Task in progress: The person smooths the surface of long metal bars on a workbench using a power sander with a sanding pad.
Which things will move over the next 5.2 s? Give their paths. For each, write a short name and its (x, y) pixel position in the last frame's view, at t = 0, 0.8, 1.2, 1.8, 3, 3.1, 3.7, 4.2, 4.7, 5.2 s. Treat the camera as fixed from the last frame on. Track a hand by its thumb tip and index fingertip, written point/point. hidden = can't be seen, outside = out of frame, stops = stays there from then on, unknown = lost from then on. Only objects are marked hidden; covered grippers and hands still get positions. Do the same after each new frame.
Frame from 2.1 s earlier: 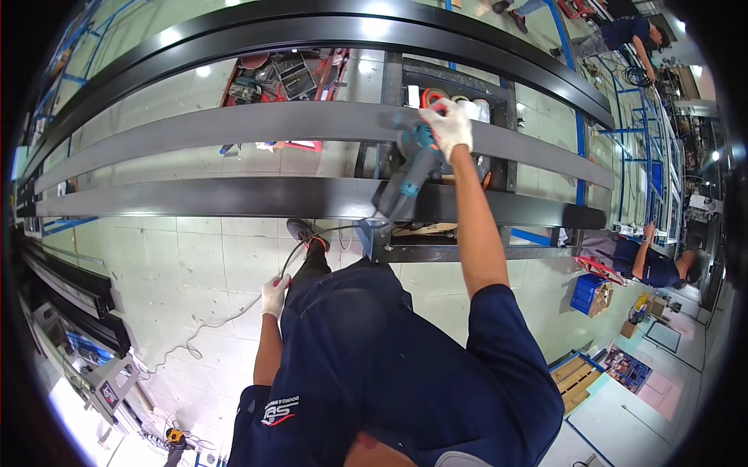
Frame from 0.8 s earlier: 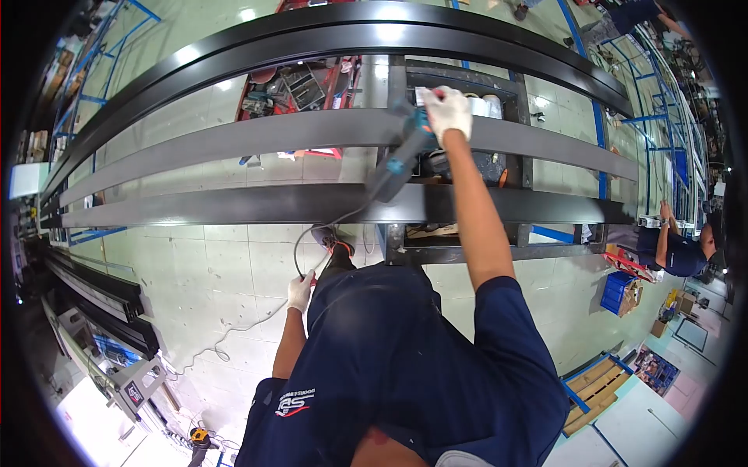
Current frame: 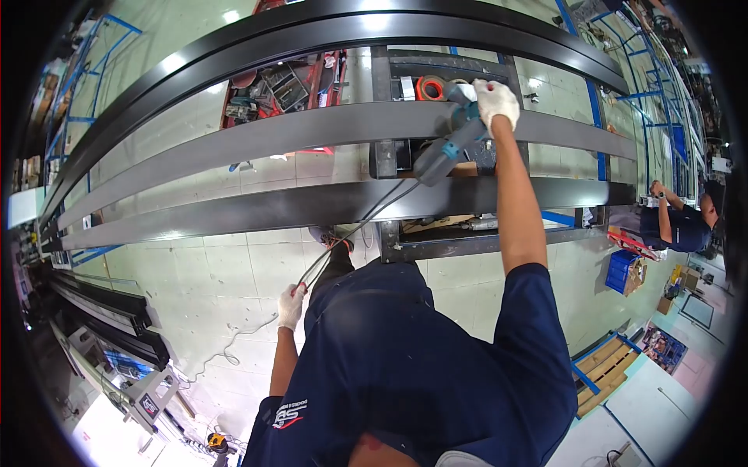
teal and black power sander: (458, 135) (251, 161) (311, 153) (496, 138) (469, 128) (438, 124) (364, 135) (496, 134) (475, 134) (318, 150)
sander power cord: (345, 236) (267, 257) (291, 263) (361, 240) (341, 256) (332, 264) (334, 257) (356, 249) (360, 255) (321, 259)
left hand: (303, 284)/(303, 290) (259, 285)/(280, 294) (279, 288)/(295, 301) (310, 269)/(315, 283) (300, 295)/(308, 306) (295, 301)/(305, 313) (318, 304)/(331, 318) (325, 292)/(335, 304) (323, 297)/(331, 308) (306, 314)/(321, 324)
right hand: (477, 78)/(482, 90) (236, 105)/(252, 107) (304, 94)/(319, 97) (515, 93)/(518, 105) (500, 84)/(499, 85) (474, 82)/(475, 82) (379, 118)/(392, 92) (522, 115)/(527, 101) (496, 88)/(499, 88) (329, 93)/(333, 92)

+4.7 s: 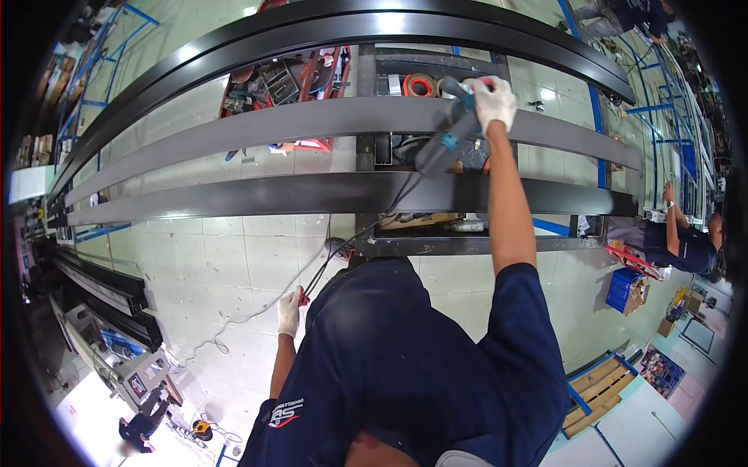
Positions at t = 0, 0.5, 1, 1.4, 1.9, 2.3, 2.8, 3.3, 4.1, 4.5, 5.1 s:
teal and black power sander: (453, 128) (293, 139) (347, 135) (510, 128) (547, 133) (521, 119) (402, 132) (463, 140) (519, 141) (361, 132) (176, 170)
sander power cord: (339, 248) (302, 249) (306, 251) (356, 230) (406, 225) (386, 220) (308, 223) (326, 217) (377, 245) (278, 251) (236, 265)
left hand: (298, 285)/(306, 298) (282, 301)/(296, 312) (299, 292)/(311, 307) (303, 258)/(313, 273) (350, 263)/(348, 266) (336, 266)/(335, 273) (301, 267)/(304, 279) (327, 267)/(324, 282) (316, 274)/(313, 282) (246, 286)/(256, 295) (239, 320)/(248, 336)
right hand: (475, 81)/(480, 82) (305, 86)/(310, 85) (360, 92)/(371, 91) (542, 96)/(548, 102) (574, 100)/(579, 104) (540, 79)/(546, 84) (398, 74)/(410, 69) (448, 90)/(470, 74) (528, 102)/(553, 94) (350, 87)/(378, 59) (151, 153)/(156, 128)

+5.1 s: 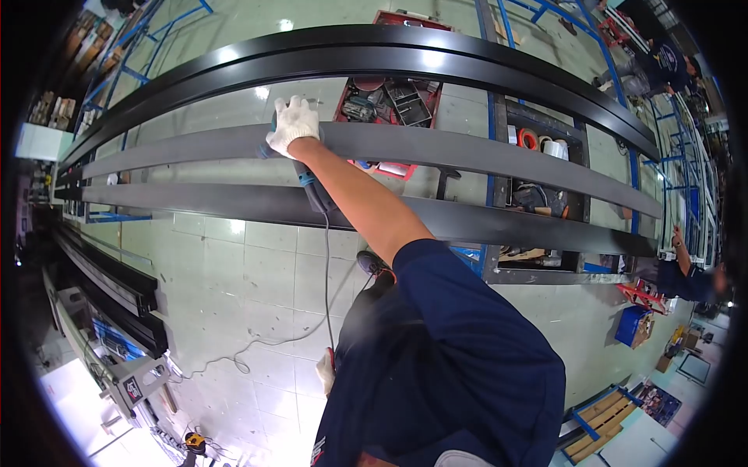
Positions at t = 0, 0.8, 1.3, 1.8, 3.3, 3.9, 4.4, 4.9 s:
teal and black power sander: (302, 166) (550, 189) (575, 191) (479, 178) (200, 152) (198, 152) (150, 176) (229, 160)
sander power cord: (327, 286) (424, 282) (462, 300) (390, 279) (189, 230) (181, 244) (171, 254) (192, 231)
left hand: (327, 347)/(334, 364) (373, 305)/(371, 314) (433, 321)/(427, 326) (354, 315)/(356, 322) (191, 263)/(194, 270) (168, 276)/(172, 283) (176, 286)/(181, 292) (176, 259)/(178, 266)
right hand: (271, 135)/(282, 106) (557, 149)/(571, 137) (581, 157)/(592, 146) (464, 126)/(477, 102) (187, 126)/(196, 102) (187, 120)/(199, 101) (136, 153)/(141, 135) (222, 122)/(240, 100)

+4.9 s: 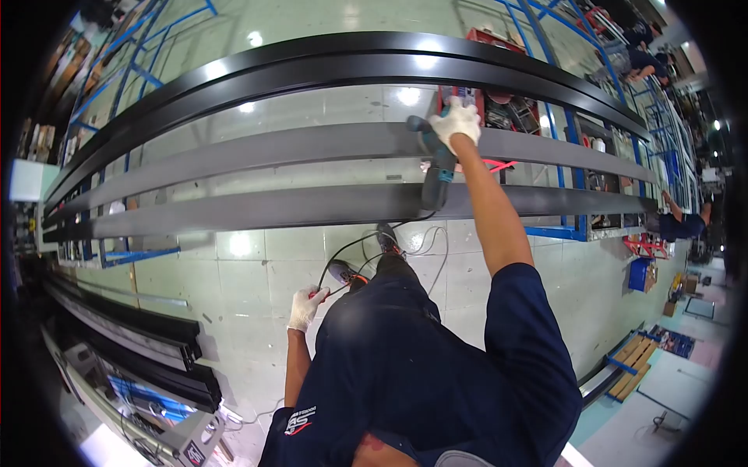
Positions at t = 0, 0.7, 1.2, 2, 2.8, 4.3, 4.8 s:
teal and black power sander: (439, 159) (350, 165) (311, 168) (383, 240) (314, 237) (412, 212) (438, 201)
sander power cord: (345, 248) (336, 247) (269, 237) (320, 234) (286, 238) (457, 309) (457, 309)
left hand: (327, 289)/(324, 296) (337, 269)/(329, 276) (269, 266)/(270, 273) (290, 254)/(275, 253) (280, 259)/(276, 266) (399, 240)/(396, 207) (409, 224)/(409, 195)
right hand: (433, 117)/(452, 98) (340, 119)/(355, 98) (300, 124)/(315, 105) (388, 196)/(413, 174) (301, 180)/(324, 160) (442, 174)/(463, 174) (436, 253)/(445, 253)

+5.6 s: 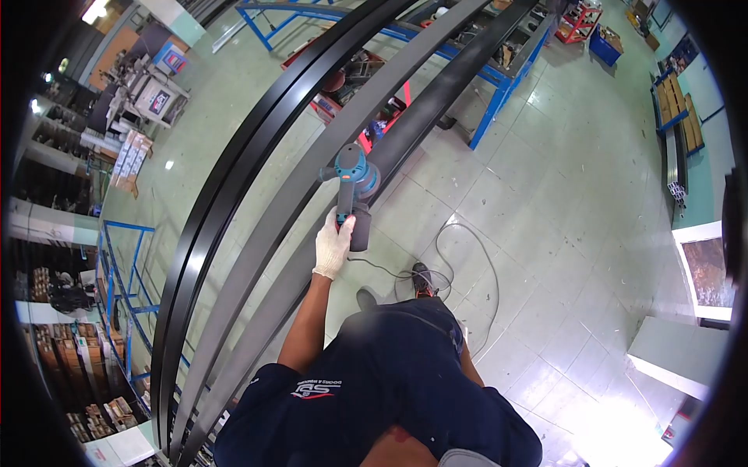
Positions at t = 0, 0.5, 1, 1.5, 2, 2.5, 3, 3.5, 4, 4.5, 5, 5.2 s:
teal and black power sander: (352, 189) (359, 176) (365, 162) (374, 147) (379, 138) (390, 131) (408, 118) (419, 103) (425, 97) (429, 99) (437, 97) (442, 90)
sander power cord: (477, 239) (480, 237) (468, 234) (469, 242) (480, 254) (489, 266) (494, 253) (487, 236) (446, 196) stops
left hand: (353, 217)/(337, 208) (357, 213)/(338, 190) (366, 199)/(350, 176) (372, 184)/(361, 166) (375, 171)/(364, 155) (381, 162)/(374, 149) (402, 145)/(393, 133) (419, 129)/(402, 118) (423, 121)/(407, 110) (413, 87)/(406, 76) (421, 83)/(418, 75) (425, 82)/(421, 74)
right hand: (451, 316)/(445, 317) (488, 290)/(486, 294) (448, 258)/(451, 257) (460, 314)/(462, 318) (453, 317)/(456, 319) (452, 312)/(453, 315) (482, 271)/(481, 276) (504, 254)/(501, 260) (483, 172)/(485, 173) (443, 116)/(429, 127) (459, 113)/(449, 123) (467, 113)/(463, 118)

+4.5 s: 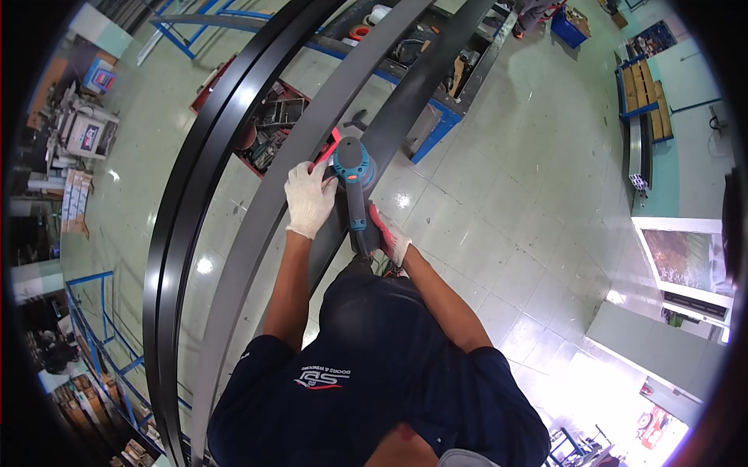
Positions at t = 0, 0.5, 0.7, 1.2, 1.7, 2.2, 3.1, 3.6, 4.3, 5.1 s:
teal and black power sander: (354, 184) (366, 172) (371, 168) (375, 143) (387, 134) (401, 133) (413, 114) (418, 105) (420, 95) (439, 68)
sander power cord: (381, 266) (381, 266) (381, 266) (381, 266) (381, 266) (381, 266) hidden hidden (430, 175) (430, 173)
left hand: (332, 178)/(323, 161) (344, 162)/(340, 147) (350, 157)/(344, 144) (356, 147)/(346, 135) (366, 136)/(354, 130) (378, 125)/(365, 123) (389, 113)/(372, 112) (394, 101)/(374, 104) (405, 84)/(385, 86) (417, 53)/(410, 41)
right hand: (373, 203)/(358, 210) (394, 193)/(382, 196) (403, 189)/(399, 186) (370, 168)/(390, 148) (387, 159)/(404, 137) (433, 154)/(443, 142) (422, 146)/(437, 123) (444, 149)/(459, 132) (469, 153)/(459, 164) (466, 130)/(461, 145)

